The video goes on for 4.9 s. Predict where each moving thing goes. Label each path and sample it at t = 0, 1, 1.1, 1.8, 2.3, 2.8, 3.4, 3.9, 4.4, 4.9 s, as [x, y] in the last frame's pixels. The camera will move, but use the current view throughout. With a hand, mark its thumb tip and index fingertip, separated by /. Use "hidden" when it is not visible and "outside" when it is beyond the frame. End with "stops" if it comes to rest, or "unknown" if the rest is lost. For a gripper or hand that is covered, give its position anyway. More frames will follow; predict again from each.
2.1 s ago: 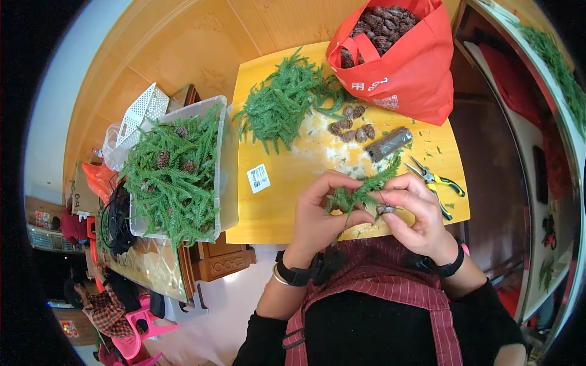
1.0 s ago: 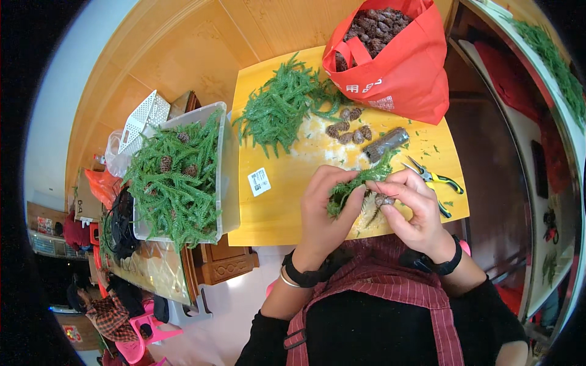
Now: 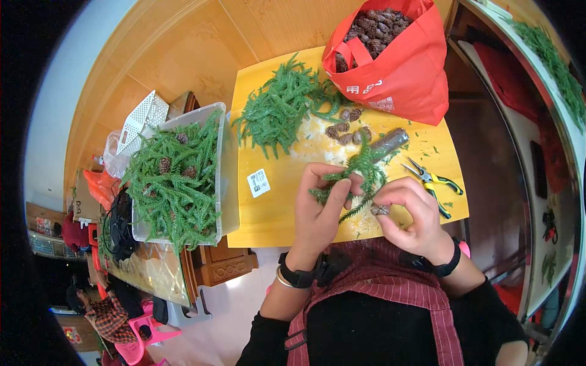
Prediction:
green artificial pine sprig: [361, 172] [372, 180] [372, 179] [371, 183] [371, 185] [377, 199] [371, 208] [371, 209] [371, 195] [371, 193]
small brown pine cone: [380, 210] [378, 191] [377, 190] [375, 192] [373, 195] hidden hidden hidden hidden hidden
left hand: [345, 181]/[341, 167] [362, 189]/[354, 187] [362, 189]/[354, 187] [359, 190]/[355, 188] [363, 194]/[353, 194] [368, 209]/[362, 206] [368, 214]/[360, 212] [371, 216]/[365, 212] [370, 207]/[362, 200] [359, 196]/[356, 191]
right hand: [383, 216]/[381, 201] [378, 202]/[403, 178] [378, 201]/[405, 179] [375, 201]/[402, 178] [373, 204]/[396, 168] [389, 210]/[376, 175] [386, 214]/[377, 198] [384, 215]/[385, 202] [386, 198]/[395, 191] [387, 200]/[392, 183]

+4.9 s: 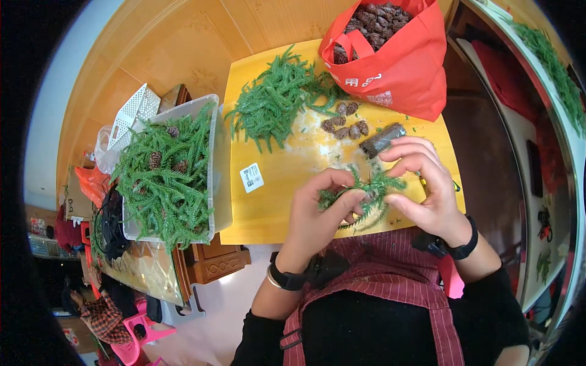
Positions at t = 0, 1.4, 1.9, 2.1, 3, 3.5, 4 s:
green artificial pine sprig: [372, 188] [379, 219] [381, 234] [381, 239] [380, 244] [367, 177] [380, 228]
small brown pine cone: hidden [364, 227] [366, 241] [365, 245] [364, 246] [366, 239] [368, 231]
yellow and black needle-nose pliers: hidden [427, 178] [431, 204] [431, 206] [431, 203] [427, 187] [432, 193]
left hand: [359, 192]/[355, 186] [362, 208]/[357, 205] [365, 224]/[363, 218] [367, 228]/[365, 223] [369, 230]/[364, 226] [361, 192]/[354, 190] [368, 218]/[364, 209]
right hand: [388, 196]/[394, 179] [438, 198]/[441, 175] [448, 224]/[460, 214] [447, 222]/[454, 211] [455, 207]/[459, 199] [445, 210]/[462, 205] [453, 211]/[457, 197]

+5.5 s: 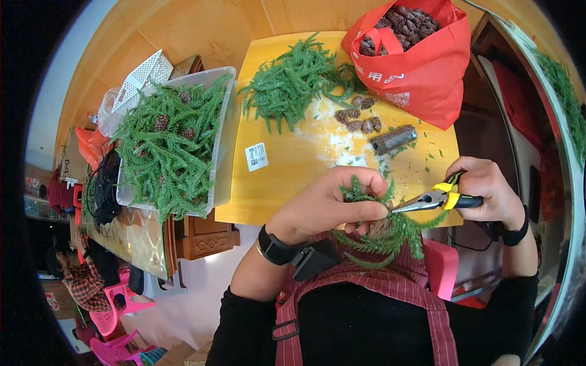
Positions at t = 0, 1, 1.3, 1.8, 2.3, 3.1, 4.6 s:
green artificial pine sprig: [388, 227] [390, 224] [389, 227] [382, 188] [385, 227] [381, 177] [384, 224]
small brown pine cone: [376, 229] [377, 228] [375, 231] [374, 235] [372, 238] hidden [369, 239]
yellow and black needle-nose pliers: [438, 198] [439, 192] [438, 197] [439, 185] [434, 198] [435, 184] [429, 197]
left hand: [385, 212]/[382, 206] [382, 211]/[378, 203] [382, 214]/[379, 204] [370, 190]/[368, 180] [384, 217]/[383, 206] [370, 189]/[364, 177] [375, 213]/[379, 207]
right hand: [456, 205]/[468, 201] [456, 210]/[461, 198] [453, 208]/[465, 204] [459, 212]/[462, 205] [450, 220]/[456, 206] [450, 209]/[466, 207] [444, 220]/[448, 208]

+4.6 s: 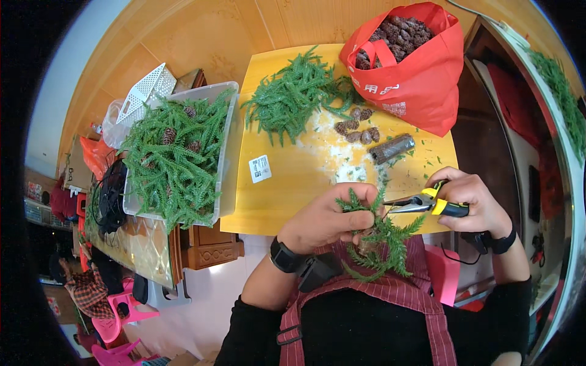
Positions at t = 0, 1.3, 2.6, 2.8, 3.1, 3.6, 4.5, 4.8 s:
green artificial pine sprig: [382, 229] [384, 213] [380, 238] [381, 226] [379, 188] [383, 196] [377, 176] [375, 169]
small brown pine cone: [368, 243] [371, 224] [365, 249] [367, 234] hidden hidden hidden hidden
yellow and black needle-nose pliers: [427, 202] [428, 196] [429, 208] [430, 201] [430, 189] stops
left hand: [373, 218]/[377, 213] [374, 208]/[367, 200] [377, 223]/[378, 221] [378, 216]/[372, 211] [369, 194]/[363, 188] [372, 202]/[365, 194] unknown
right hand: [441, 224]/[445, 211] [442, 221]/[451, 212] [438, 224]/[451, 216] [441, 215]/[457, 213] stops

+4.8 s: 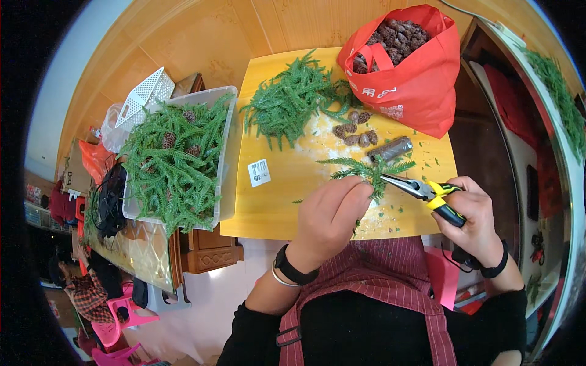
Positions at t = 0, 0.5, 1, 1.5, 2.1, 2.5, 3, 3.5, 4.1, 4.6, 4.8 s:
green artificial pine sprig: [374, 172] [376, 181] [371, 194] [367, 198] [369, 199] [375, 201] [381, 209] [380, 215] [377, 208] [370, 204] [371, 203]
yellow and black needle-nose pliers: [426, 191] [432, 189] [426, 195] [425, 196] [429, 204] [428, 211] [428, 220] [435, 224] [446, 218] [429, 197] [429, 196]
left hand: [361, 198]/[364, 188] [363, 196]/[357, 190] [361, 202]/[355, 194] [366, 209]/[357, 194] [365, 207]/[358, 191] [370, 209]/[368, 190] [372, 213]/[374, 202] [371, 218]/[378, 204] [367, 214]/[370, 201] [369, 213]/[363, 201] [370, 212]/[362, 201]
right hand: [436, 213]/[447, 213] [441, 220]/[447, 207] [443, 222]/[453, 214] [442, 219]/[457, 214] [451, 224]/[462, 220] [451, 224]/[459, 234] [460, 238]/[452, 259] [466, 254]/[451, 247] [471, 249]/[476, 236] [448, 217]/[462, 206] [446, 213]/[460, 206]

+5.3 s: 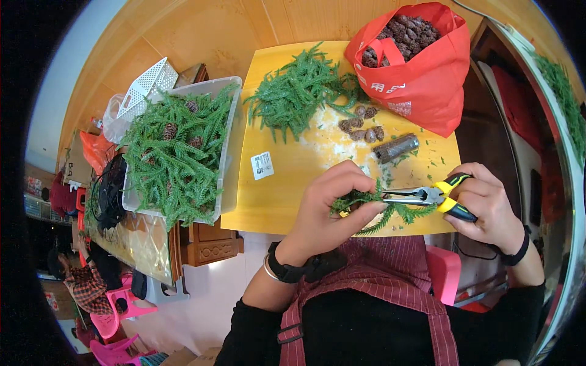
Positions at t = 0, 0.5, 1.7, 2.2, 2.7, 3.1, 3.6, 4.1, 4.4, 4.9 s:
green artificial pine sprig: [375, 199] [378, 198] [383, 198] [380, 212] [383, 220] [384, 219] [383, 196] stops
yellow and black needle-nose pliers: [433, 195] [433, 197] [438, 191] [432, 194] [430, 202] [430, 204] [449, 178] [435, 194] stops
left hand: [378, 208]/[373, 195] [377, 207]/[374, 195] [375, 207]/[371, 190] [376, 224]/[378, 198] [380, 230]/[386, 205] [384, 234]/[380, 210] [381, 211]/[379, 194] [379, 201]/[379, 188] [381, 199]/[381, 189] [385, 203]/[384, 192]

